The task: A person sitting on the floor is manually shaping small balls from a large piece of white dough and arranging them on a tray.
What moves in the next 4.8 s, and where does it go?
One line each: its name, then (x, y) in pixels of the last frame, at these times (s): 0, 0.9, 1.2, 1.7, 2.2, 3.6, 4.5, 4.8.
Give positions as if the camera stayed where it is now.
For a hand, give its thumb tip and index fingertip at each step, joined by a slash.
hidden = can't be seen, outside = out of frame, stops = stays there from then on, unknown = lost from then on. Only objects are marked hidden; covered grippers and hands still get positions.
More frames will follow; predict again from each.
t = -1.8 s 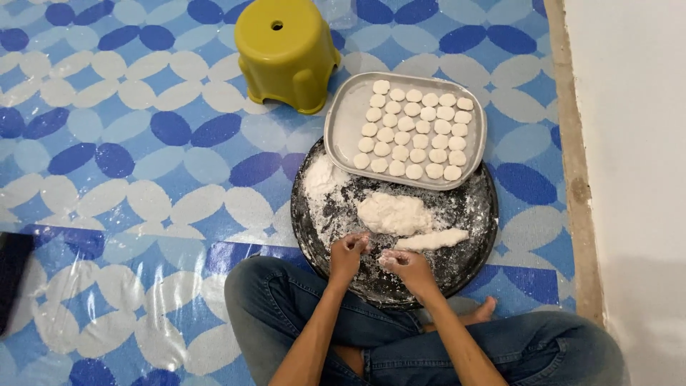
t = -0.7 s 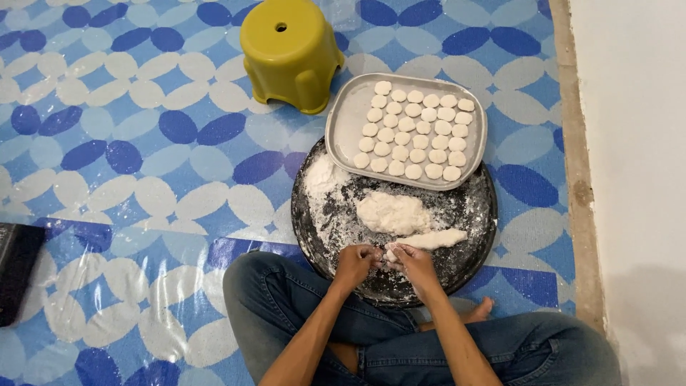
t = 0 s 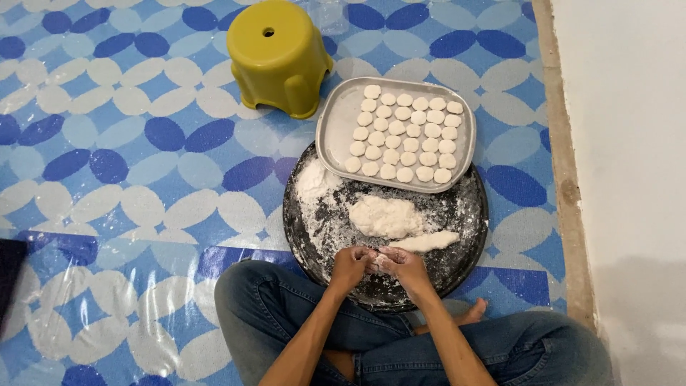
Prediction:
small white dough ball: (378, 259) (385, 258) (383, 256) (387, 246) (389, 253) (379, 254) (397, 246) (397, 244)
left hand: (371, 258)/(374, 257) (370, 252)/(372, 255) (371, 253)/(371, 255) (374, 258)/(370, 252) (369, 254)/(369, 251) (370, 246)/(373, 245) (342, 220)/(341, 221) (344, 234)/(306, 210)
right hand: (387, 263)/(390, 249) (376, 267)/(382, 250) (384, 266)/(385, 255) (394, 252)/(398, 240) (394, 248)/(392, 245) (374, 268)/(389, 234) (401, 243)/(406, 235) (405, 237)/(407, 230)

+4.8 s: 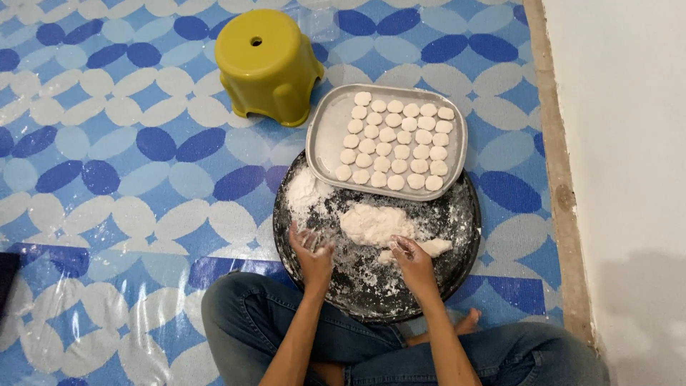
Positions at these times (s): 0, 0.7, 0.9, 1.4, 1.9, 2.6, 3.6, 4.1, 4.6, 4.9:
small white dough ball: (386, 256) (387, 256) (387, 255) (353, 265) (353, 262) hidden hidden hidden hidden hidden
left hand: (332, 246)/(294, 222) (323, 229)/(284, 211) (324, 219)/(308, 211) (322, 223)/(362, 226) (323, 235)/(360, 241) (329, 255)/(339, 222) (350, 256)/(326, 218) (349, 258)/(332, 239) (348, 232)/(316, 206) (320, 230)/(305, 207)
right hand: (393, 249)/(396, 241) (393, 246)/(392, 240) (391, 244)/(390, 239) (352, 276)/(349, 249) (353, 263)/(354, 234) (340, 262)/(348, 235) (423, 244)/(420, 220) (453, 243)/(432, 233) (451, 241)/(426, 231) (441, 243)/(421, 236)

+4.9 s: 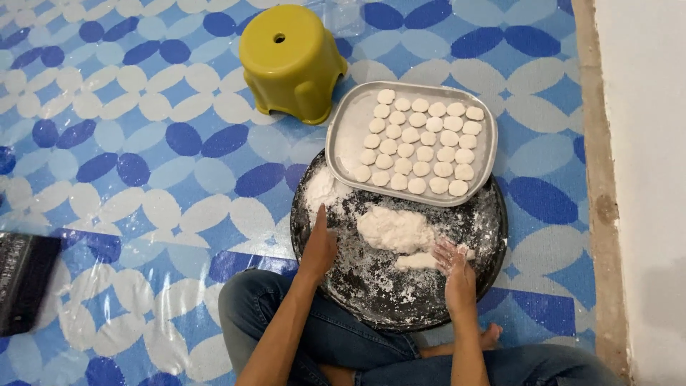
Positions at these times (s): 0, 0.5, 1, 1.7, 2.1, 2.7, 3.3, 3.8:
small white dough ball: hidden hidden hidden hidden (350, 237) (343, 235) (369, 262) hidden
left hand: (337, 231)/(323, 207) (339, 245)/(330, 234) (356, 231)/(329, 211) (343, 236)/(348, 223) (356, 242)/(351, 219) (348, 236)/(344, 217) (348, 229)/(352, 232) (355, 244)/(361, 238)
right hand: (463, 253)/(441, 243) (446, 257)/(432, 250) (450, 257)/(435, 252) (454, 257)/(442, 248) (447, 258)/(437, 254) (429, 257)/(433, 256) (352, 301)/(361, 270) (361, 303)/(371, 271)

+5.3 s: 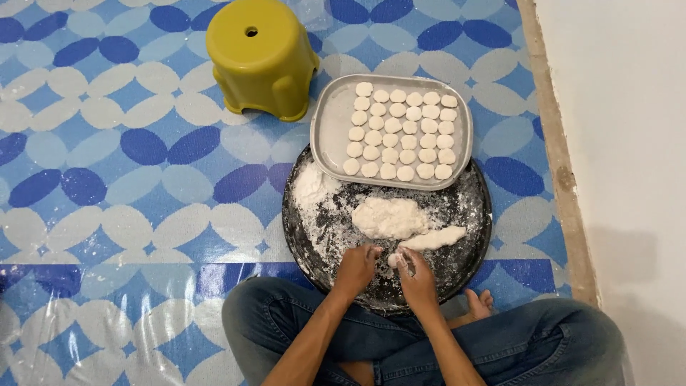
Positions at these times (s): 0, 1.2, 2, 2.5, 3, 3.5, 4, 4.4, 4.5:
small white dough ball: (394, 259) (399, 265) (383, 259) (372, 268) (371, 268) (373, 269) (377, 263) (379, 256) (379, 258)
left hand: (376, 251)/(379, 256) (378, 257)/(381, 257) (376, 248)/(379, 248) (366, 245)/(372, 241) (371, 255)/(368, 250) (330, 221)/(365, 227) (384, 266)/(386, 245) (380, 264)/(379, 247) (380, 264)/(379, 245)
right hand: (399, 257)/(398, 248) (392, 268)/(395, 257) (382, 262)/(386, 252) (375, 284)/(378, 267) (371, 275)/(379, 259) (376, 269)/(373, 262) (383, 261)/(388, 253) (383, 253)/(407, 237) (384, 253)/(411, 235)

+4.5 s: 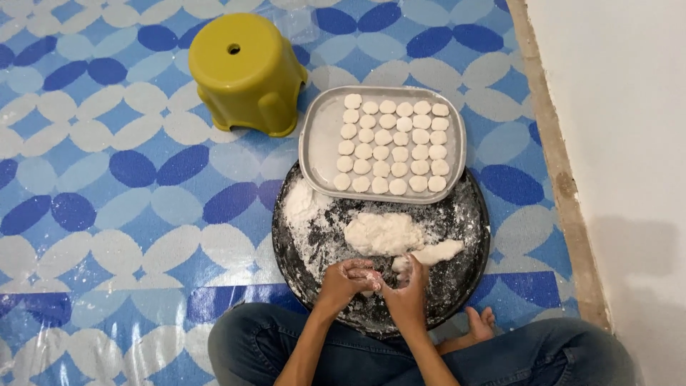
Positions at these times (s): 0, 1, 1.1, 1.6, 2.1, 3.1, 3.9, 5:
left hand: (374, 283)/(373, 262) (372, 277)/(373, 274) (372, 277)/(373, 276) (371, 281)/(372, 279) (368, 279)/(368, 278) (354, 272)/(357, 270) (349, 257)/(359, 263) (373, 275)/(373, 257)
right hand: (377, 271)/(406, 250) (382, 282)/(386, 262) (381, 281)/(382, 263) (373, 286)/(373, 278) (376, 283)/(380, 276) (383, 277)/(381, 269) (380, 287)/(381, 271) (378, 285)/(374, 269)

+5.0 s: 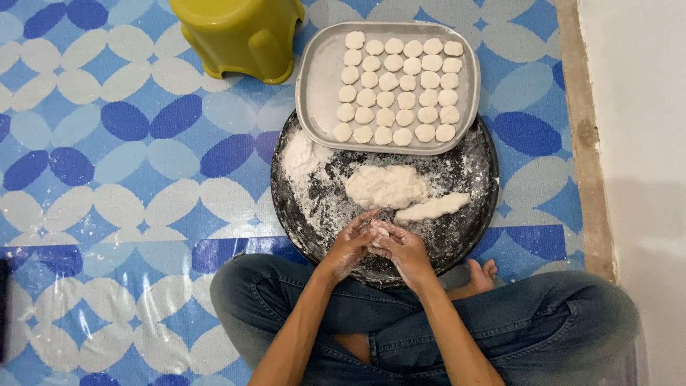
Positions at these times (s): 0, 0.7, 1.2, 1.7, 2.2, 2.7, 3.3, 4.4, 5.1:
small white dough ball: (379, 231) (380, 232) (378, 232) (380, 237) (382, 231) (373, 229) (362, 227) hidden hidden
left hand: (374, 229)/(375, 212) (374, 231)/(380, 227) (376, 232)/(381, 229) (376, 233)/(379, 231) (367, 221)/(372, 212) (372, 235)/(370, 226) (344, 210)/(348, 207) (347, 217)/(348, 212) (348, 221)/(360, 238)
right hand: (379, 239)/(376, 224) (381, 237)/(400, 213) (379, 239)/(389, 214) (389, 238)/(408, 209) (382, 236)/(386, 219) (371, 239)/(390, 223) (364, 259)/(368, 234) (350, 260)/(357, 234) (381, 238)/(383, 223)

